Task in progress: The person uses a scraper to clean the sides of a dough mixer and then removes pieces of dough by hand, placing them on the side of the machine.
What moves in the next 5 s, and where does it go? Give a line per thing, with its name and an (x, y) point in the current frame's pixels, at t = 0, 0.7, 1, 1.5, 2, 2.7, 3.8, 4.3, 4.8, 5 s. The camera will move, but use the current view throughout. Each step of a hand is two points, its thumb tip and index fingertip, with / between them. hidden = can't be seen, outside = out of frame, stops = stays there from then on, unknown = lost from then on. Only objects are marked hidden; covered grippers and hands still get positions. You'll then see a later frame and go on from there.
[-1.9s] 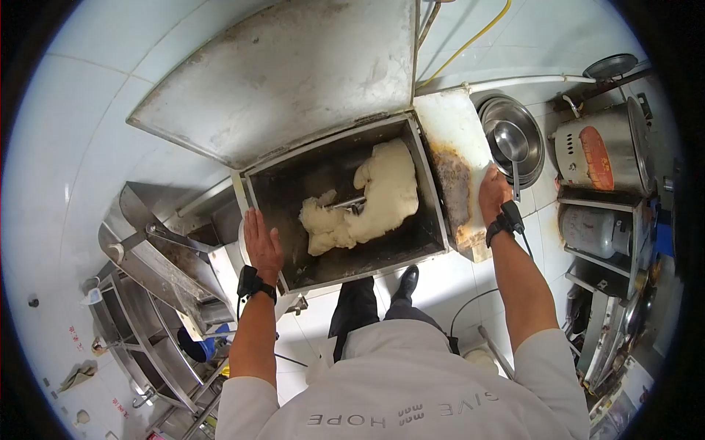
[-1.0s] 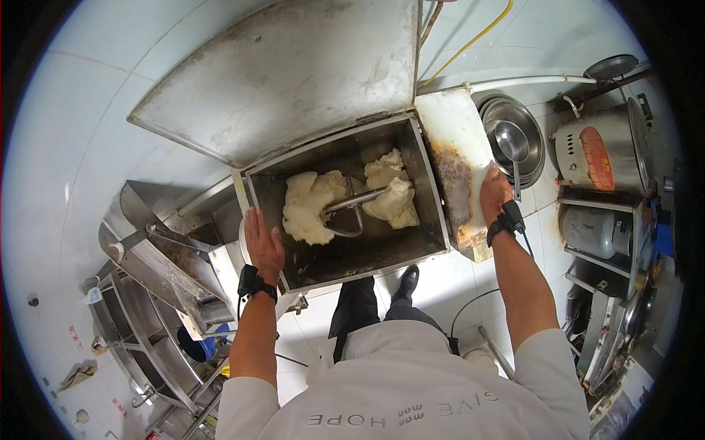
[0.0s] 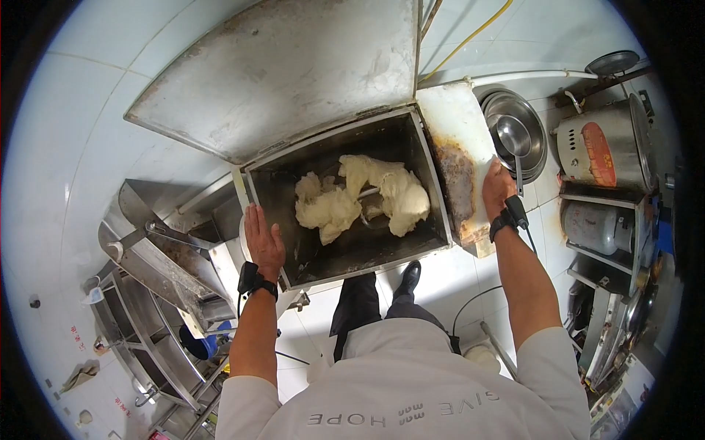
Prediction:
metal scraper with wooden handle: hidden hidden hidden hidden hidden hidden outside (507, 438) (527, 422) (544, 403)

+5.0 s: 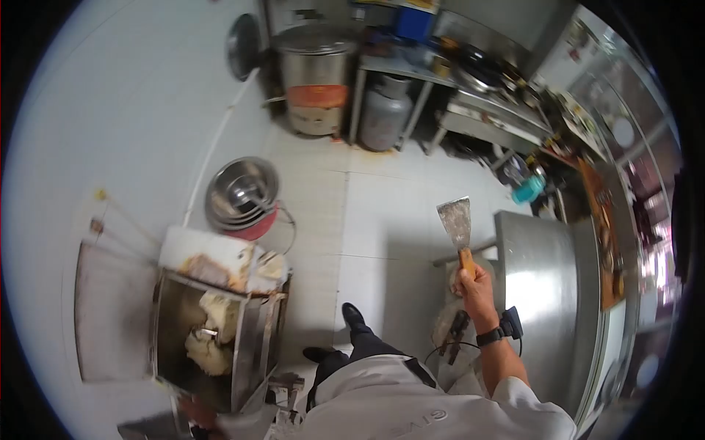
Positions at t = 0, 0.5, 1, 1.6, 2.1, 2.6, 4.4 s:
metal scraper with wooden handle: (462, 243) (269, 328) (196, 336) (231, 321) (264, 311) (235, 319) (266, 325)
left hand: (198, 400)/(185, 394) (184, 397)/(172, 397) (176, 392)/(163, 392) stops
right hand: (462, 268)/(457, 272) (283, 365)/(292, 340) (208, 348)/(195, 330) (228, 315)/(232, 316) (272, 314)/(275, 311) (239, 319)/(244, 317) (271, 323)/(273, 321)

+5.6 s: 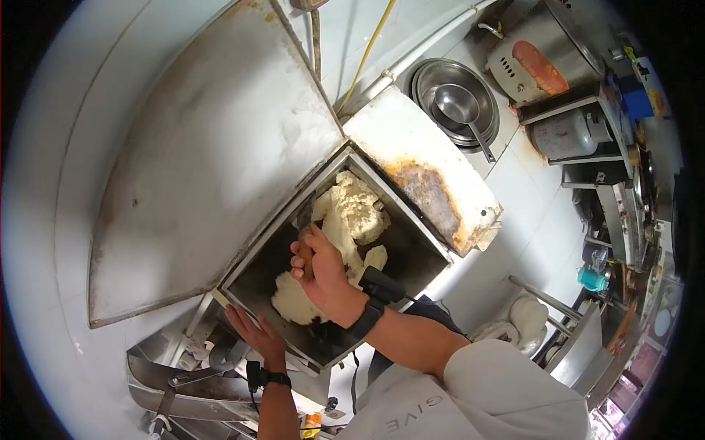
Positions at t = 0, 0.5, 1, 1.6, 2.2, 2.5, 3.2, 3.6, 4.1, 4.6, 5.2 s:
metal scraper with wooden handle: (304, 231) (320, 207) (327, 201) (334, 194) (315, 228) (310, 218) (321, 210) (326, 206) (328, 315) (329, 341) (329, 330)
right hand: (307, 239)/(305, 224) (319, 205)/(317, 199) (334, 186)/(335, 183) (325, 209)/(336, 194) (317, 232)/(312, 231) (314, 216)/(310, 222) (335, 180)/(331, 183) (329, 197)/(326, 199) (346, 321)/(334, 308) (341, 342)/(346, 338) (341, 335)/(348, 330)

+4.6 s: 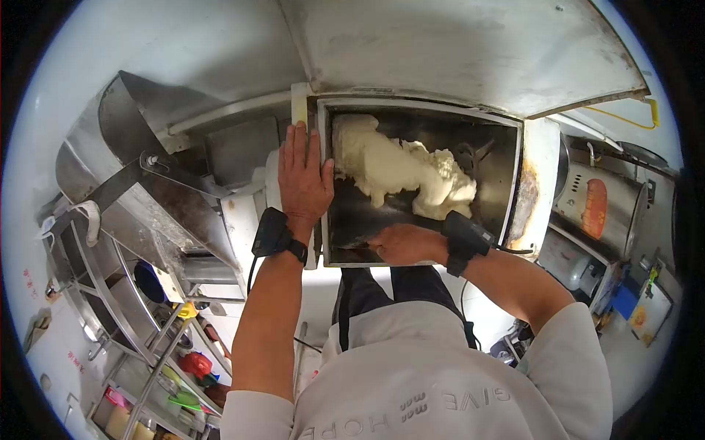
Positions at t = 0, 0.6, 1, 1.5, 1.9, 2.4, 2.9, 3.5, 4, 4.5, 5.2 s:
metal scraper with wooden handle: (365, 244) (352, 232) (353, 221) (354, 211) (374, 241) (350, 229) (357, 236) (355, 235) (356, 222) (374, 126) (359, 117)
right hand: (382, 253)/(383, 252) (364, 246)/(370, 245) (351, 221)/(353, 215) (367, 220)/(368, 216) (390, 251)/(384, 248) (364, 236)/(365, 236) (369, 231)/(368, 241) (367, 237)/(370, 251) (368, 228)/(366, 241) (387, 132)/(379, 133) (365, 111)/(361, 109)

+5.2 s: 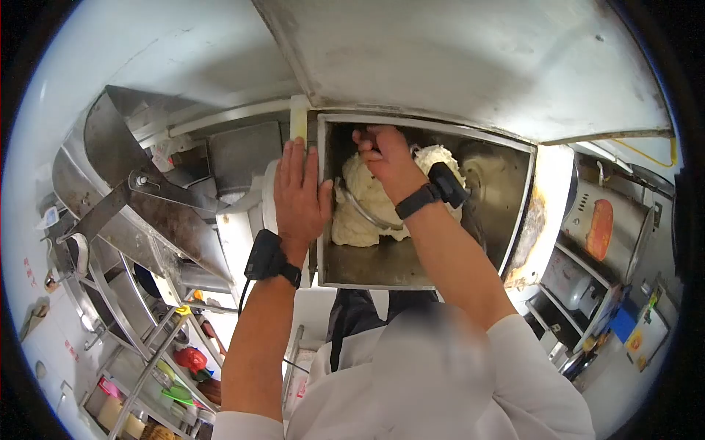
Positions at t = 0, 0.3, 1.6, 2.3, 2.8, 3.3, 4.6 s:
metal scraper with wooden handle: (362, 133) (358, 134) (375, 135) (364, 145) (383, 153) (389, 154) (376, 160)
right hand: (369, 127)/(366, 125) (358, 130)/(355, 131) (380, 126)/(374, 127) (368, 137)/(363, 134) (397, 169)/(384, 157) (401, 167)/(388, 155) (377, 177)/(367, 167)

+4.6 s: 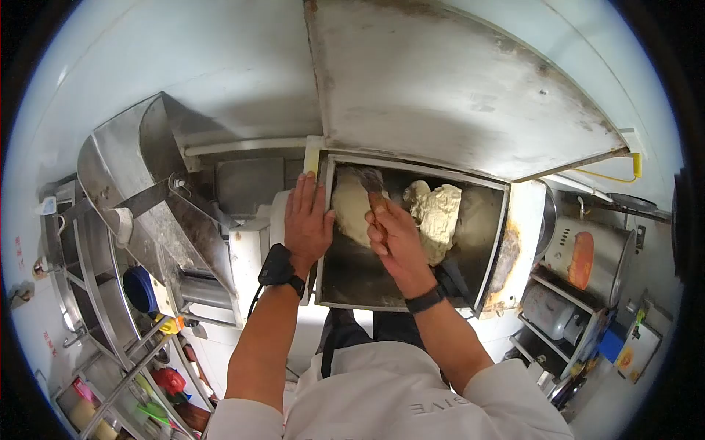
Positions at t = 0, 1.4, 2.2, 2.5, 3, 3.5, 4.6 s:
metal scraper with wooden handle: (374, 194) (466, 212) (470, 234) (436, 277) (397, 238) (438, 254) (389, 230)
right hand: (374, 207)/(366, 200) (457, 221)/(459, 217) (466, 252)/(461, 240) (446, 287)/(440, 277) (410, 239)/(413, 237) (448, 254)/(461, 251) (400, 246)/(398, 228)

